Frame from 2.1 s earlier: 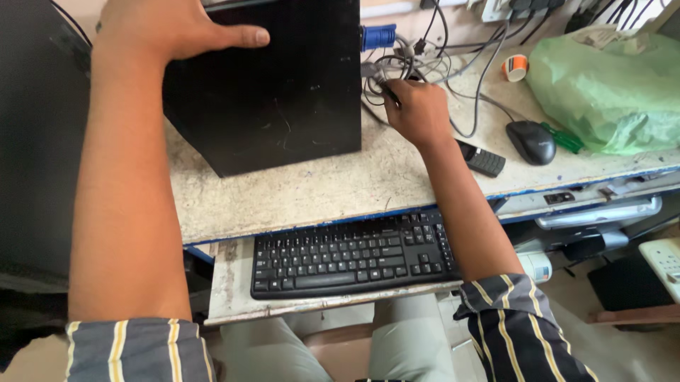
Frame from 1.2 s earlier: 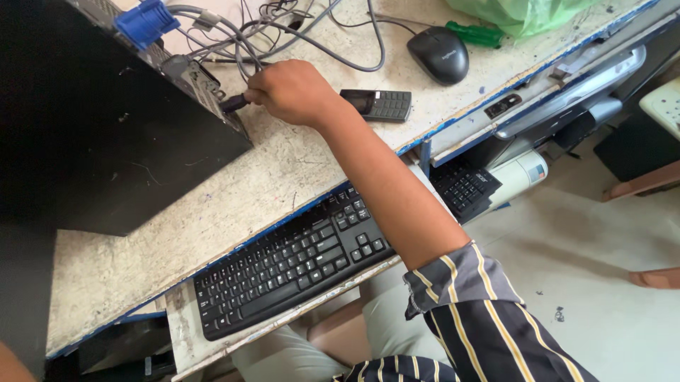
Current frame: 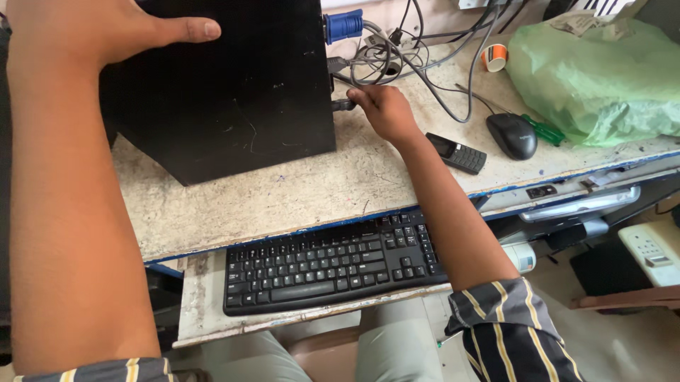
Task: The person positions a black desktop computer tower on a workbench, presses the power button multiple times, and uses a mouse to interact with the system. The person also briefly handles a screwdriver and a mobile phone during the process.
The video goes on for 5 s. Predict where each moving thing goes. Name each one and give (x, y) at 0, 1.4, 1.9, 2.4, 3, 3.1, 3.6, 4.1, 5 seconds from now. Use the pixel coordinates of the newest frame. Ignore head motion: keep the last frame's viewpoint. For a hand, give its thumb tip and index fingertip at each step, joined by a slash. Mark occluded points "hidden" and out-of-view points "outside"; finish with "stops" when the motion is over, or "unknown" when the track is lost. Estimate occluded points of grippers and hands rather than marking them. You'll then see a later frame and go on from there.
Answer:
black Dell desktop tower: (228, 90) hidden hidden (220, 55) (206, 87) (185, 83) (237, 69) (244, 68) (233, 68)
black power cable with plug: (344, 104) (338, 89) (342, 88) hidden hidden hidden hidden hidden hidden
right hand: (350, 95)/(357, 103) (332, 99)/(330, 85) (333, 100)/(329, 81) (316, 108)/(332, 107) (308, 117)/(328, 120) (308, 120)/(331, 122) (279, 196)/(277, 98) (311, 181)/(306, 126) (300, 176)/(306, 140)

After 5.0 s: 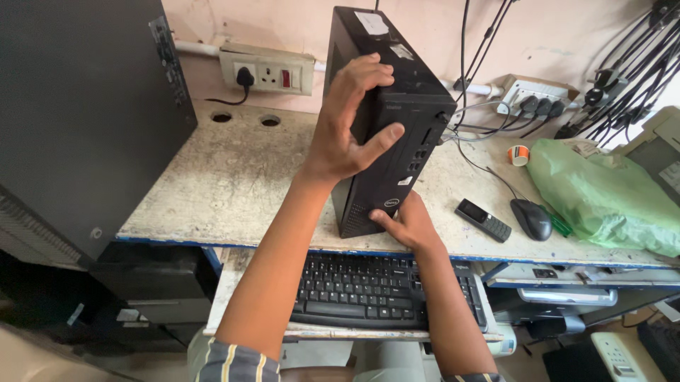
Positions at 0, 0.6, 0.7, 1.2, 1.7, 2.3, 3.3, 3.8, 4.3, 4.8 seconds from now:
black Dell desktop tower: (388, 125) (385, 139) (384, 139) (386, 143) (389, 132) stops
left hand: (399, 128)/(388, 83) (354, 198)/(340, 143) (359, 205)/(337, 147) (341, 191)/(338, 154) (344, 191)/(340, 161) (348, 194)/(341, 159) (343, 196)/(337, 164) (346, 188)/(340, 157) (347, 194)/(341, 161) (348, 195)/(339, 157)
right hand: (371, 214)/(379, 190) (377, 211)/(379, 192) (378, 208)/(382, 191) (420, 189)/(402, 190) (389, 206)/(399, 203) (382, 209)/(404, 214) (497, 368)/(468, 366) (450, 210)/(449, 181) (406, 170)/(450, 133) (408, 197)/(430, 163)

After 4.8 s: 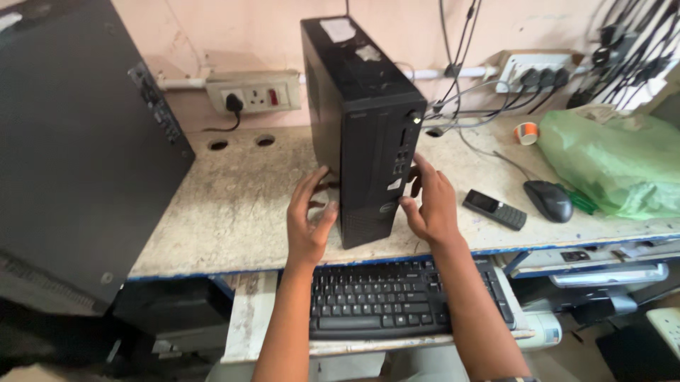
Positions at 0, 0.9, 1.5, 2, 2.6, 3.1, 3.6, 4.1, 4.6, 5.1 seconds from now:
right hand: (398, 196)/(417, 157) (375, 225)/(390, 214) (375, 224)/(391, 212) (374, 225)/(389, 212) (375, 225)/(386, 211) (394, 204)/(404, 214) (389, 205)/(412, 190) (381, 212)/(407, 180) (378, 219)/(396, 186) (374, 221)/(390, 188)

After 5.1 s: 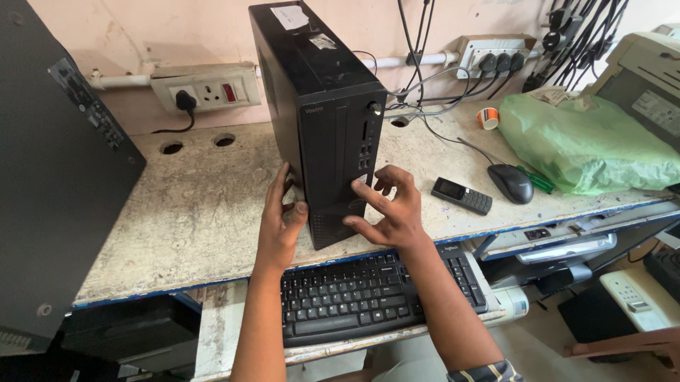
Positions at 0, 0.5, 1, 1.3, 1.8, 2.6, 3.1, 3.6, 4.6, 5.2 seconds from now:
right hand: (343, 219)/(356, 183) (347, 213)/(364, 177) (346, 218)/(362, 181) (343, 221)/(355, 186) (345, 218)/(364, 178) (360, 195)/(374, 178) (352, 201)/(373, 203) (349, 207)/(379, 214) (344, 218)/(369, 212) (346, 223)/(364, 212)

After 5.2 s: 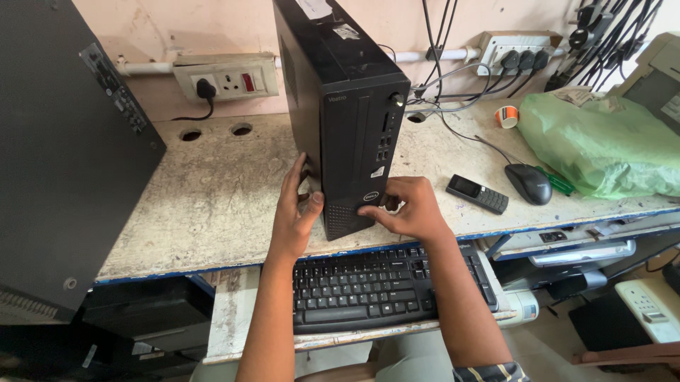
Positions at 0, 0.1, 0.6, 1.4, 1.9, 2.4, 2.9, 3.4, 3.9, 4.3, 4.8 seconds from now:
right hand: (361, 214)/(379, 204) (362, 214)/(381, 206) (371, 214)/(379, 200) (342, 235)/(399, 152) (345, 231)/(407, 153) (355, 221)/(416, 143) (364, 213)/(421, 139) (373, 206)/(420, 138) (377, 204)/(418, 138) (381, 204)/(417, 139) (387, 201)/(414, 139)

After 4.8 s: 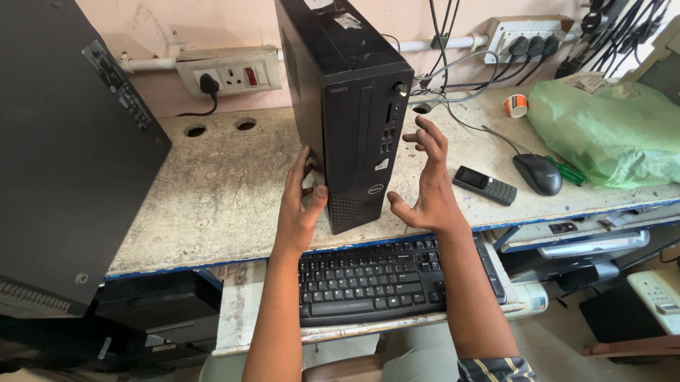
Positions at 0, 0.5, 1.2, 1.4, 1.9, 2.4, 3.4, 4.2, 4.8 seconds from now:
left hand: (323, 189)/(307, 149) (323, 188)/(306, 148) (324, 188)/(307, 148) (324, 188)/(307, 148) (324, 189)/(307, 148) (323, 188)/(306, 148) (342, 204)/(307, 147) stops
right hand: (392, 194)/(419, 129) (372, 202)/(406, 134) (351, 211)/(392, 138) (350, 215)/(391, 138) (353, 225)/(389, 137) (352, 229)/(374, 180) (353, 227)/(386, 194) (353, 223)/(378, 191) (362, 197)/(383, 185)

